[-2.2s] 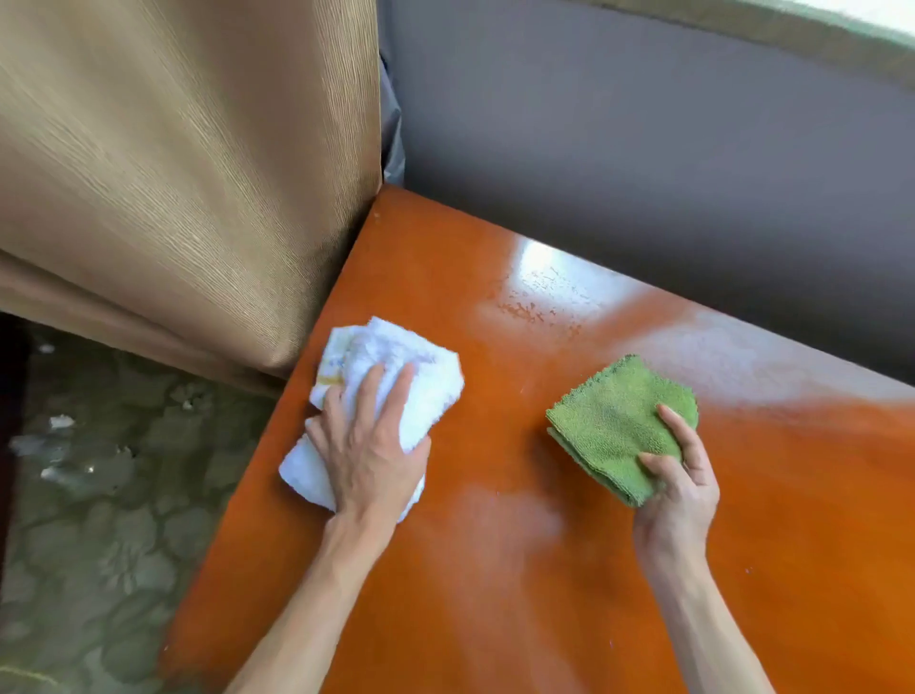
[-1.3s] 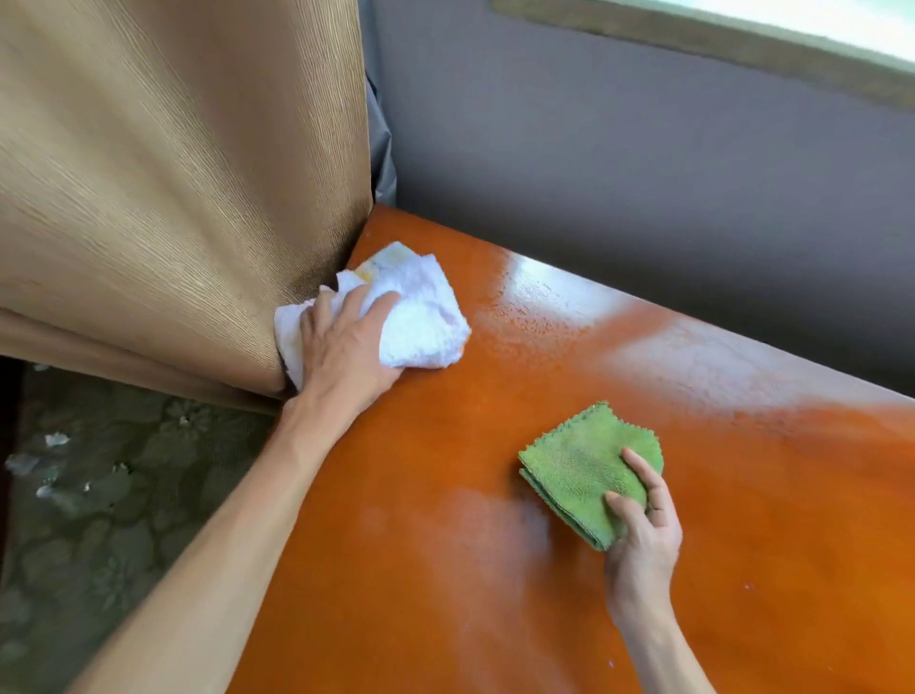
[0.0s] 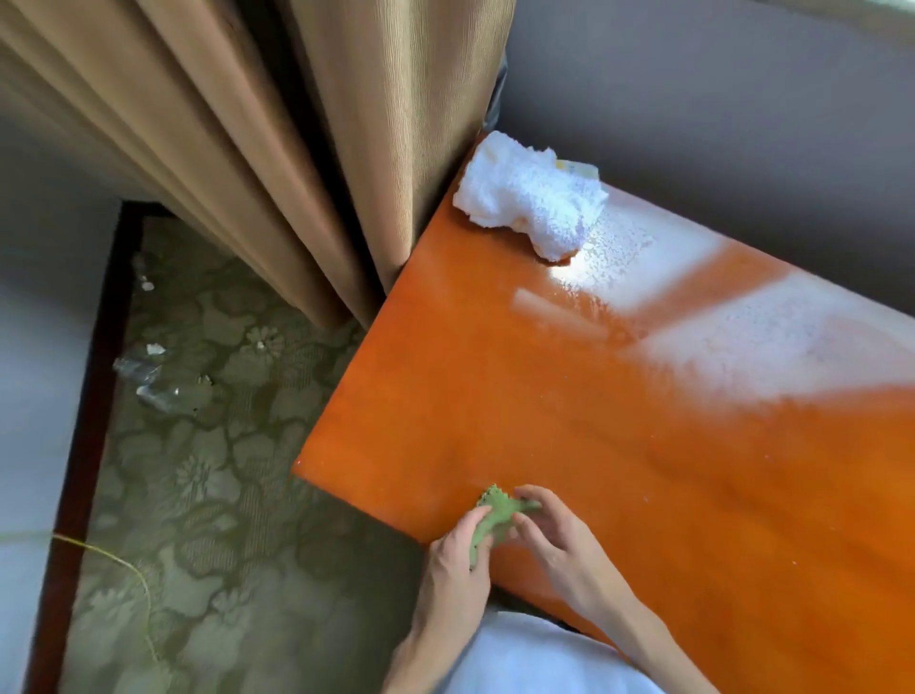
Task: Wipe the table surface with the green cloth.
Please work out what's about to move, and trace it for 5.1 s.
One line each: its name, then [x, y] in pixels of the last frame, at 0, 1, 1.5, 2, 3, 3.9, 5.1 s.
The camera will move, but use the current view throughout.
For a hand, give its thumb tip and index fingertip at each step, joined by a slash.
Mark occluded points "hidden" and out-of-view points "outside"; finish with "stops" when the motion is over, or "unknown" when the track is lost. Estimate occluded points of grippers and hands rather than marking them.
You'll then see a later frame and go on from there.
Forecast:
green cloth: [497, 515] [423, 597] [341, 448] [331, 431] [496, 511] [727, 629] [615, 562]
left hand: [486, 535]/[493, 502] [418, 591]/[423, 577] [377, 474]/[357, 435] [353, 446]/[336, 405] [524, 523]/[506, 481] [764, 653]/[752, 595] [651, 559]/[621, 511]
right hand: [513, 516]/[506, 497] [642, 646]/[654, 600] [636, 628]/[662, 593] [639, 625]/[666, 592] [666, 652]/[677, 607] outside/[875, 689] outside

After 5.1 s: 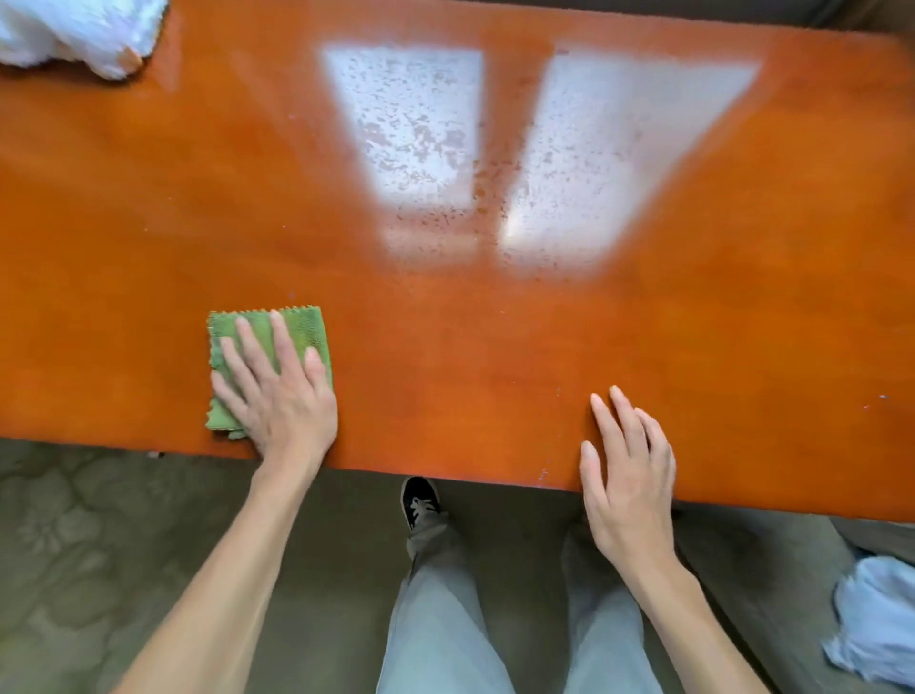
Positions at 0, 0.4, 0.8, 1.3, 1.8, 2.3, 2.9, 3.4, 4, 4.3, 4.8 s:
green cloth: [269, 372] [652, 427] [666, 418] [518, 455] [630, 365] [678, 450] [879, 415] [611, 249] [881, 411] [803, 323] [893, 229]
left hand: [306, 353]/[269, 319] [697, 428]/[650, 381] [711, 424]/[670, 378] [555, 454]/[510, 417] [676, 368]/[637, 320] [722, 439]/[662, 401] [912, 438]/[895, 383] [654, 240]/[604, 213] outside [845, 359]/[841, 303] outside
right hand: [588, 444]/[599, 400] [849, 458]/[860, 412] [879, 474]/[883, 430] [880, 473]/[889, 430] [875, 470]/[887, 430] outside outside outside/[865, 375] outside outside/[883, 310] outside

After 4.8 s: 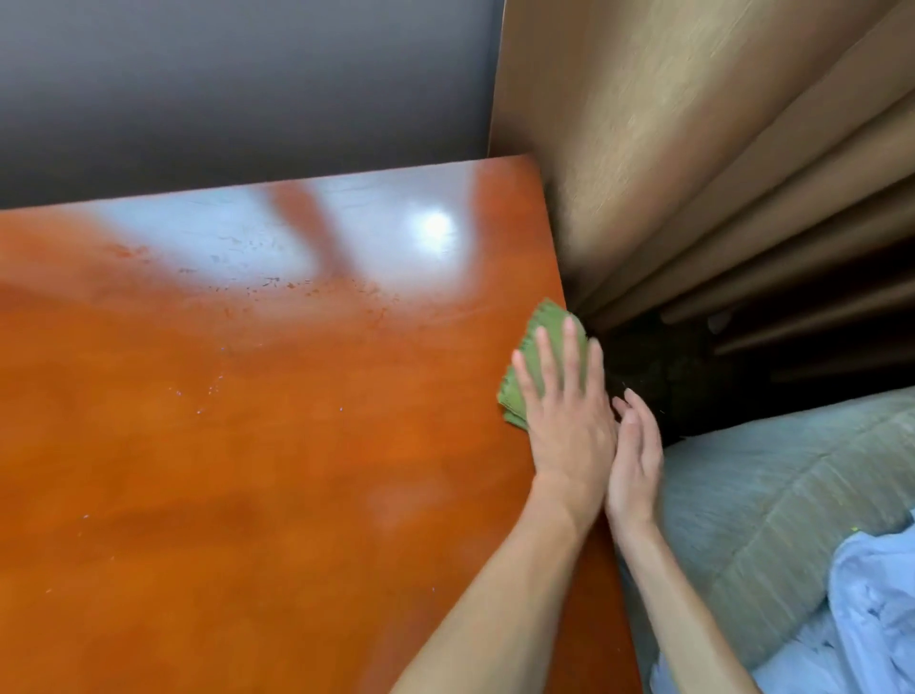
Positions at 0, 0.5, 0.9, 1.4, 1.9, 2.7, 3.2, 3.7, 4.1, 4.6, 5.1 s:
green cloth: [549, 366] [274, 403] outside [104, 488] outside [245, 596] outside outside outside outside outside
left hand: [605, 388]/[584, 339] [312, 399]/[283, 360] outside [149, 488]/[109, 440] [23, 549]/outside [290, 633]/[274, 555] outside outside outside outside outside
right hand: [632, 413]/[623, 391] [452, 401]/[467, 353] [310, 442]/[329, 389] [301, 436]/[327, 387] [378, 420]/[393, 382] [397, 482]/[402, 445] outside outside/[4, 537] outside/[11, 538] outside outside

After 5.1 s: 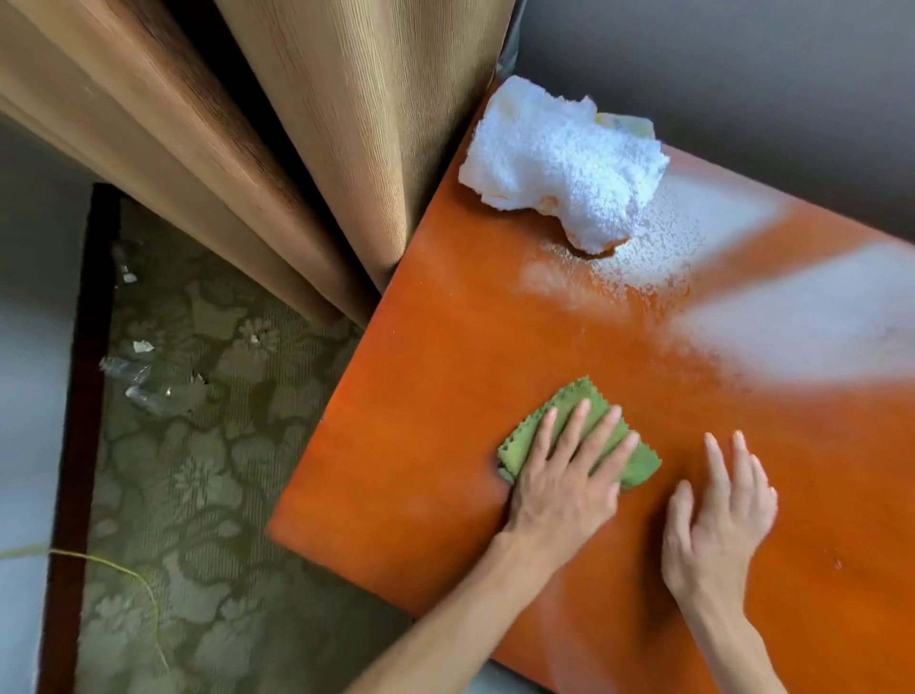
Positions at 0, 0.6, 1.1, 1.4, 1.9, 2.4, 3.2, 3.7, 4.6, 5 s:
green cloth: [579, 444] [374, 351] [553, 393] [499, 324] [473, 367] [451, 285] [662, 384] [873, 516] outside [876, 476]
left hand: [604, 481]/[618, 435] [409, 353]/[392, 305] [594, 408]/[587, 355] [541, 333]/[525, 281] [516, 363]/[485, 321] [495, 279]/[454, 242] [705, 391]/[674, 336] outside/[881, 469] outside outside/[872, 423]
right hand: [689, 484]/[711, 440] [769, 451]/[784, 414] [818, 446]/[824, 409] [814, 443]/[812, 409] [810, 447]/[810, 413] [812, 448]/[812, 411] [836, 458]/[827, 414] outside outside outside

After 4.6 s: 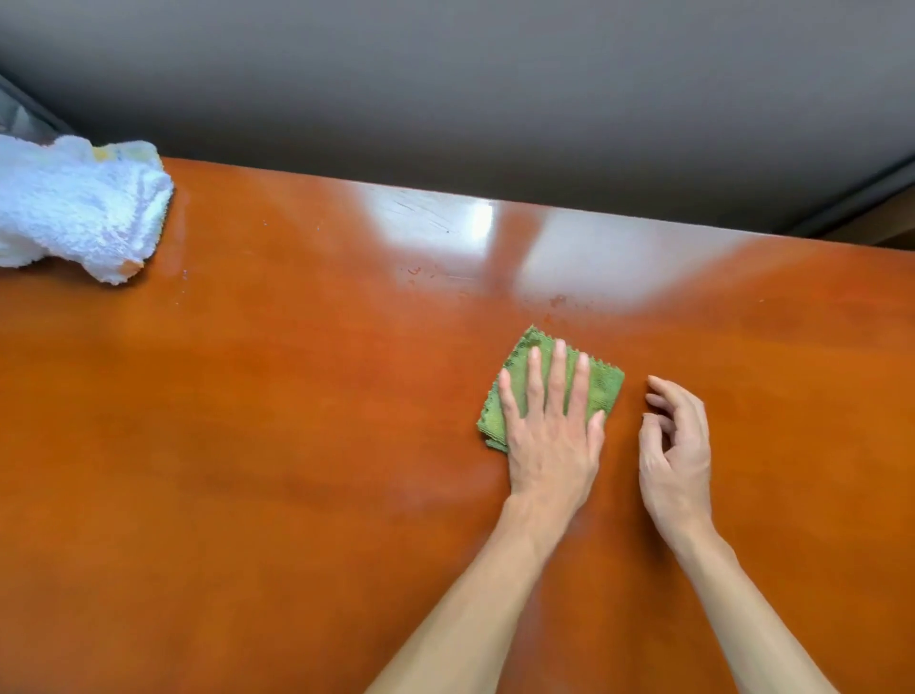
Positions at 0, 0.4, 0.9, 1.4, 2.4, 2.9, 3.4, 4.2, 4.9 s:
green cloth: [550, 393] [433, 408] [589, 320] [685, 467] outside [806, 348] [868, 256] [525, 243] [380, 279]
left hand: [593, 414]/[571, 355] [480, 397]/[439, 358] [636, 314]/[596, 272] [732, 491]/[700, 432] outside [844, 382]/[838, 327] outside/[904, 234] [562, 256]/[545, 211] [418, 280]/[389, 237]
right hand: [652, 415]/[646, 379] [743, 425]/[723, 393] [748, 425]/[727, 387] [839, 416]/[828, 377] outside outside outside [703, 366]/[709, 322] [550, 338]/[558, 300]

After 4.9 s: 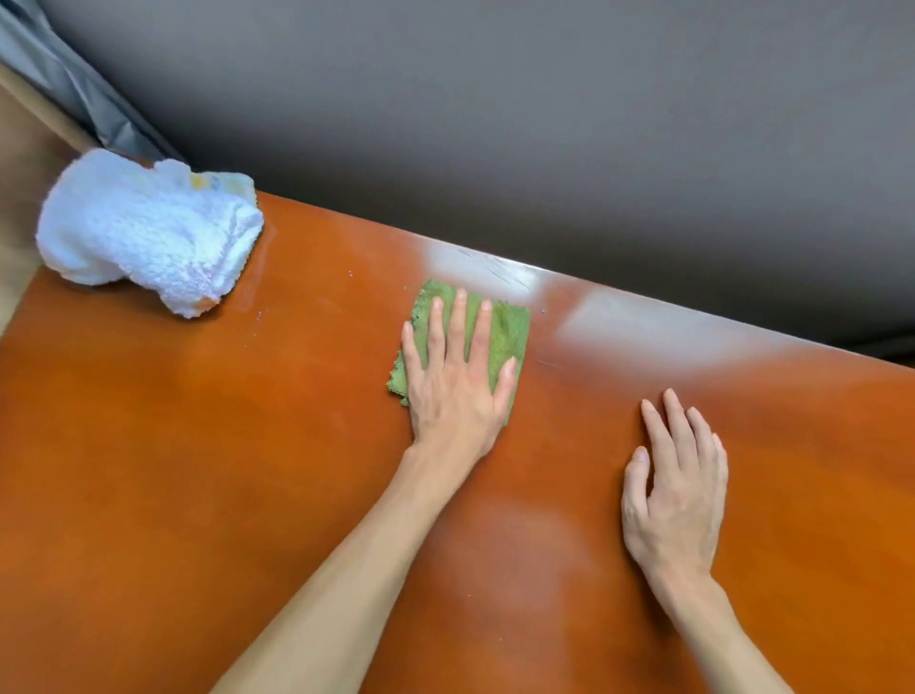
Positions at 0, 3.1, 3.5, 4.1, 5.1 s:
white towel: [150, 232] [402, 207] [374, 212] [339, 218] [230, 170]
green cloth: [462, 351] [89, 244] [187, 347] [96, 207] [55, 347]
left hand: [504, 360]/[477, 307] [129, 244]/[117, 202] [227, 370]/[220, 317] [92, 202]/[79, 170] [91, 353]/[78, 310]
right hand: [645, 449]/[655, 404] [343, 177]/[428, 171] unknown

